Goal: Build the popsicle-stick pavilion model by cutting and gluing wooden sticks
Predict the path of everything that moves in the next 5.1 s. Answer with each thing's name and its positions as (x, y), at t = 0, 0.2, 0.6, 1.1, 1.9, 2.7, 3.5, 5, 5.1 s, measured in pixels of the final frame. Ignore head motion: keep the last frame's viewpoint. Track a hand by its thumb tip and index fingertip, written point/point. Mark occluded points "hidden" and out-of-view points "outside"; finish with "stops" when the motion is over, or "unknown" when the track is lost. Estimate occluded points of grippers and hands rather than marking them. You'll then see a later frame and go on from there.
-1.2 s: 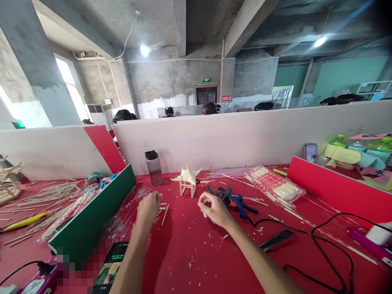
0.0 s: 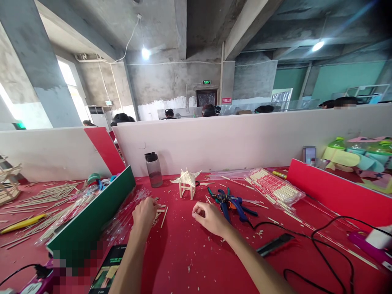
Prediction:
small wooden stick offcut: hidden hidden (186, 205) (185, 200) (184, 193) (184, 206) (182, 196) hidden hidden
left hand: (157, 205)/(156, 208) (152, 207)/(155, 203) (188, 204)/(186, 210) unknown
right hand: (194, 214)/(194, 216) (194, 214)/(195, 212) (192, 213)/(198, 211) (192, 212)/(197, 212) (191, 216)/(195, 216) (197, 204)/(201, 202) (198, 211)/(197, 210) (196, 210)/(192, 208) (196, 211)/(192, 209)

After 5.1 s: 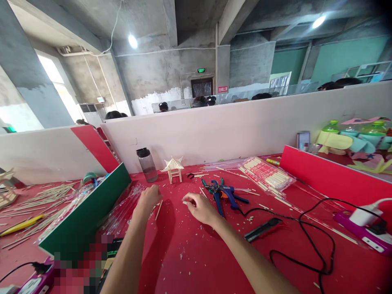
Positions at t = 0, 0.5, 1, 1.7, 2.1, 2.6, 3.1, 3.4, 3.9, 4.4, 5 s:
short wooden stick piece: hidden (187, 205) (188, 196) (191, 196) (189, 203) (188, 205) (188, 208) (187, 207) (188, 209) (187, 202) (189, 201)
medium wooden stick: (159, 211) (168, 201) (184, 194) (188, 205) (178, 195) (174, 195) (171, 192) (158, 190) (152, 202) stops
left hand: (160, 196)/(160, 196) (166, 207)/(167, 206) (184, 196)/(178, 199) (190, 199)/(188, 194) (186, 194)/(185, 192) (186, 196)/(185, 201) (176, 196)/(176, 198) (157, 195)/(160, 196) (147, 198)/(145, 205) unknown
right hand: (187, 203)/(183, 202) (186, 202)/(186, 199) (189, 194)/(192, 192) (190, 193)/(192, 189) (186, 198)/(188, 194) (184, 200)/(186, 198) (186, 203)/(185, 199) (186, 202)/(185, 200) (185, 202)/(186, 201) (186, 198)/(189, 196) (187, 197)/(190, 193)

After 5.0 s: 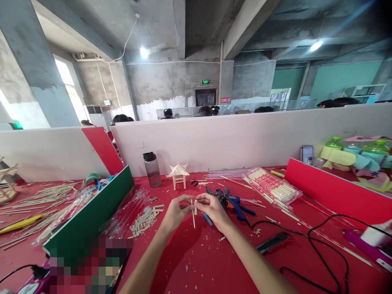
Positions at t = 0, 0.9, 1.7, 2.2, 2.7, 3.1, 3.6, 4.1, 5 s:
short wooden stick piece: (196, 208) (196, 208) (199, 209) (197, 209) (197, 209) (197, 209) (190, 200) stops
long wooden stick: (194, 214) (199, 216) (197, 215) (195, 216) (195, 217) (198, 216) (194, 204) (196, 200) (196, 201)
left hand: (196, 206)/(195, 198) (192, 203)/(191, 205) (195, 206)/(194, 199) (198, 205)/(197, 202) (197, 205)/(196, 200) (198, 204)/(197, 202) (191, 197)/(189, 195) (192, 202)/(192, 198) (195, 204)/(196, 201)

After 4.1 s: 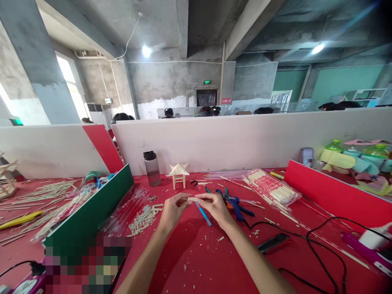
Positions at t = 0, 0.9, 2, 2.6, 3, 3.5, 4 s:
right hand: (196, 200)/(195, 197) (196, 201)/(196, 200) (199, 198)/(197, 198) (196, 201)/(196, 200) (196, 201)/(196, 201) (198, 199)/(197, 198) (233, 205)/(233, 198)

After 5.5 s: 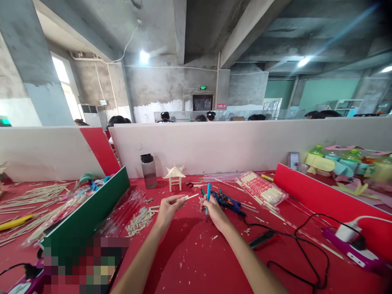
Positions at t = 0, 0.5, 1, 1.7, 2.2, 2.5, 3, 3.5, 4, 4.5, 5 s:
blue marker cap: (207, 212) hidden hidden hidden hidden hidden hidden hidden (204, 212) (202, 212) (198, 225)
left hand: (185, 200)/(186, 197) (194, 204)/(195, 199) (194, 205)/(193, 198) (195, 205)/(195, 199) (195, 205)/(195, 198) (196, 205)/(195, 198) (195, 203)/(195, 199) (195, 203)/(195, 199) (185, 199)/(184, 196) (183, 199)/(183, 197) (187, 201)/(186, 198)
right hand: (201, 202)/(205, 200) (195, 200)/(205, 202) (196, 199)/(206, 201) (195, 201)/(206, 202) (196, 200)/(206, 202) (196, 200)/(206, 201) (195, 201)/(206, 202) (195, 201)/(204, 202) (205, 194)/(204, 201) (201, 193)/(200, 199) (200, 195)/(202, 196)

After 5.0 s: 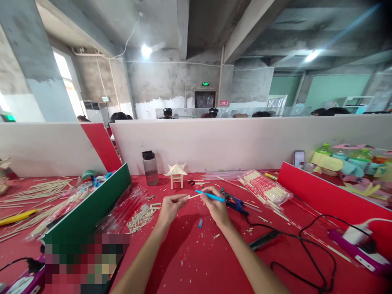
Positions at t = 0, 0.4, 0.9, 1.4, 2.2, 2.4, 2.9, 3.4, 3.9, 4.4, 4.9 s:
left hand: (189, 198)/(188, 196) (190, 199)/(190, 196) (191, 200)/(190, 197) (191, 200)/(190, 197) (191, 200)/(190, 198) (191, 201)/(190, 198) (191, 200)/(191, 198) (195, 204)/(196, 198) stops
right hand: (202, 194)/(204, 194) (200, 199)/(199, 198) (199, 200)/(198, 200) (199, 201)/(198, 200) (199, 201)/(198, 201) (199, 202)/(198, 201) (203, 197)/(199, 196) (199, 199)/(199, 196) stops

